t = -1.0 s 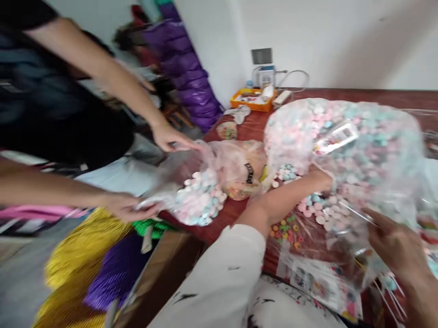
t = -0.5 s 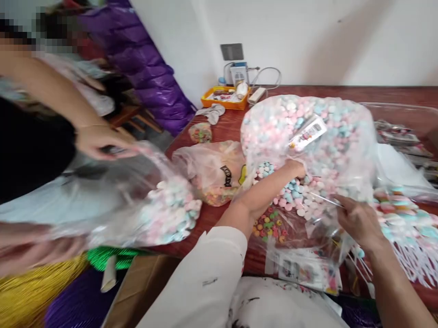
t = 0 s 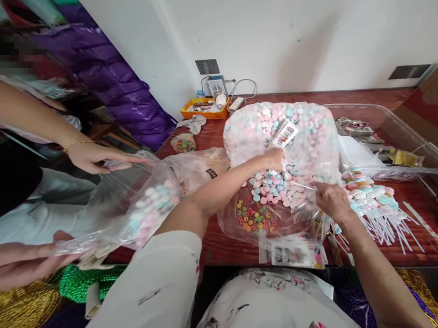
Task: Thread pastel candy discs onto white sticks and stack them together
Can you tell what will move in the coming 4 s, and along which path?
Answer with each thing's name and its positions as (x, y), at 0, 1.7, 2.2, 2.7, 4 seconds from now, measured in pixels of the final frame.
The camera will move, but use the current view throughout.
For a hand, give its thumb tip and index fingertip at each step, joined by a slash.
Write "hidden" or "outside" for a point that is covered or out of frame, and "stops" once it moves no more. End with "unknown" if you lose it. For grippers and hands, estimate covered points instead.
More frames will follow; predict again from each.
white plastic stick: (305, 186) (303, 186) (316, 188) (308, 190) (319, 199)
left hand: (281, 171)/(285, 165) (295, 184)/(295, 179) unknown
right hand: (321, 192)/(311, 185) (319, 191)/(309, 183) (325, 192)/(313, 182) (321, 195)/(310, 185) (322, 200)/(316, 192)

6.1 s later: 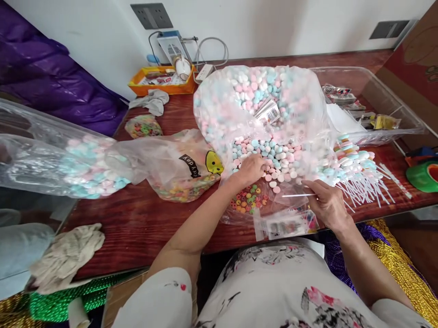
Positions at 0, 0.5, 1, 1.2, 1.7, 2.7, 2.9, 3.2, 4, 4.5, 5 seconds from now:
white plastic stick: (298, 195) (297, 198) (315, 196) (321, 191) (284, 205) (267, 243) (275, 236) (293, 192) (356, 213) (303, 171) (272, 196)
small clear plastic bag: hidden hidden hidden hidden hidden hidden hidden hidden (290, 194) (272, 198) (258, 201)
left hand: (261, 165)/(263, 171) (261, 173)/(262, 174) (262, 169)/(261, 172) (246, 152)/(247, 154) (230, 225)/(245, 213) (213, 232)/(226, 225) (221, 235)/(230, 228) (211, 229)/(219, 223) (275, 195)/(288, 163) (258, 197)/(258, 199) (263, 199)/(253, 201)
right hand: (309, 191)/(300, 182) (308, 195)/(297, 187) (315, 191)/(309, 186) (316, 189)/(312, 186) (298, 198)/(287, 193) (284, 229)/(281, 231) (283, 229)/(287, 230) (295, 194)/(286, 184) (315, 219)/(301, 171) (290, 186)/(285, 158) (264, 210)/(266, 189)

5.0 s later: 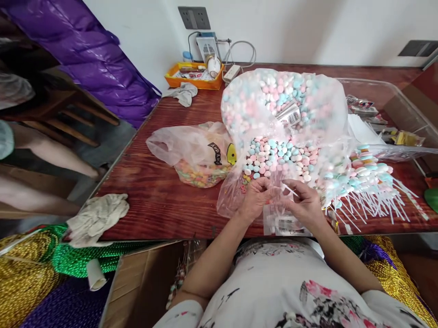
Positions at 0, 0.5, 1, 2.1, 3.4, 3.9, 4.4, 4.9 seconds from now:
white plastic stick: (290, 190) (287, 195) (302, 189) (296, 213) (305, 212) (288, 224) (267, 215) (287, 208)
small clear plastic bag: (276, 193) (270, 199) (275, 200) (278, 195) (295, 201) (287, 204) (281, 199) (282, 195)
left hand: (282, 191)/(270, 193) (270, 188)/(265, 196) (268, 187)/(259, 200) (274, 191)/(271, 198) (269, 197)/(270, 198) (266, 211)/(269, 215) (264, 197)/(262, 195) (255, 189)/(258, 188)
right hand: (281, 202)/(285, 183) (276, 203)/(275, 193) (280, 194)/(285, 199) (290, 204)/(288, 205) (321, 204)/(311, 178) (305, 214)/(289, 188) (281, 208)/(266, 187) (295, 206)/(283, 176)

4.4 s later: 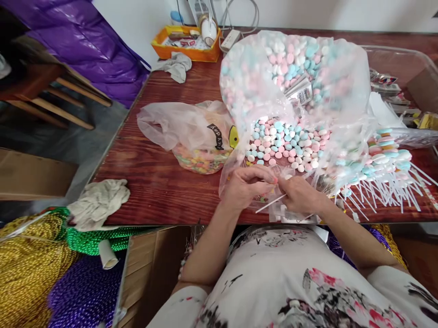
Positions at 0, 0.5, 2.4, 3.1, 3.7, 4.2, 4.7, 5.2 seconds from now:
white plastic stick: (271, 203) (292, 197) (330, 178) (314, 178) (333, 189) (330, 187) (310, 181) (309, 183)
small clear plastic bag: (286, 187) (287, 183) (300, 174) (290, 178) (313, 181) (296, 182) (288, 182) (289, 185)
bunch of colourful candy rings: (263, 176) (263, 176) (263, 176) (263, 176) (263, 176) (263, 176) (263, 176) (273, 181)
left hand: (270, 187)/(267, 185) (258, 176)/(261, 176) (253, 194)/(251, 183) (253, 180)/(249, 178) (301, 183)/(303, 183) (252, 201)/(255, 192) (256, 195)/(258, 192) (264, 200)/(267, 198)
right hand: (286, 196)/(269, 174) (302, 194)/(289, 163) (309, 178)/(314, 159) (293, 187)/(293, 167) (310, 187)/(316, 168) (307, 187)/(310, 173) (293, 195)/(292, 180) (294, 194)/(291, 180)

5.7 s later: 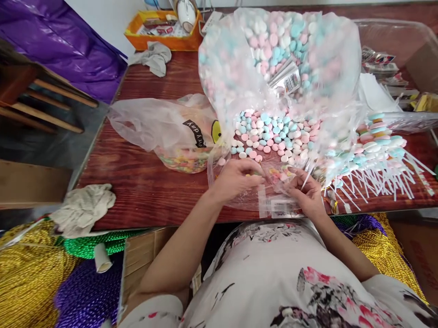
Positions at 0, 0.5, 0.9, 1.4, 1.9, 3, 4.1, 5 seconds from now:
white plastic stick: (308, 176) (328, 183) (330, 184) (309, 179) (321, 181) (326, 179) (320, 182) (312, 180)
small clear plastic bag: (281, 177) (299, 176) (286, 179) (282, 179) (286, 178) (290, 177) (286, 181) (286, 184)
bunch of colourful candy rings: (275, 174) (280, 177) (284, 180) (280, 180) (283, 177) (288, 176) (284, 181) (286, 181)
left hand: (263, 180)/(265, 178) (296, 186)/(292, 184) (246, 167)/(248, 169) (256, 183)/(259, 174) (250, 179)/(252, 181) (240, 181)/(244, 174) (245, 193)/(249, 185) (270, 192)/(268, 190)
right hand: (288, 189)/(289, 171) (303, 180)/(312, 163) (306, 181)/(314, 167) (290, 187)/(291, 176) (298, 183)/(300, 175) (302, 178)/(307, 168) (296, 187)/(298, 178) (291, 190)/(290, 182)

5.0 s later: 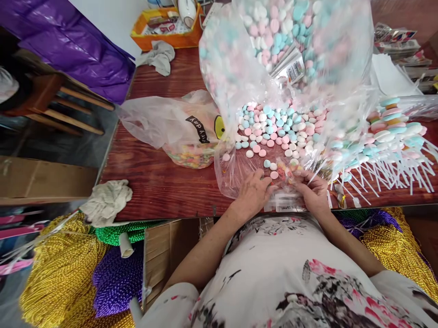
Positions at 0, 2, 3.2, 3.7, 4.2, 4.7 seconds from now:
white plastic stick: (316, 173) outside (324, 137) (300, 160) (149, 104) (193, 86)
small clear plastic bag: (289, 178) (311, 161) hidden (131, 149) (116, 148) (116, 148)
bunch of colourful candy rings: (287, 174) (308, 163) hidden (153, 158) (138, 156) (138, 156)
left hand: (273, 186)/(272, 184) (303, 153)/(296, 152) unknown
right hand: (293, 183)/(293, 176) (333, 153)/(347, 133) (290, 157)/(292, 150) (288, 169)/(285, 163) (183, 120)/(173, 104) (203, 99)/(202, 87)

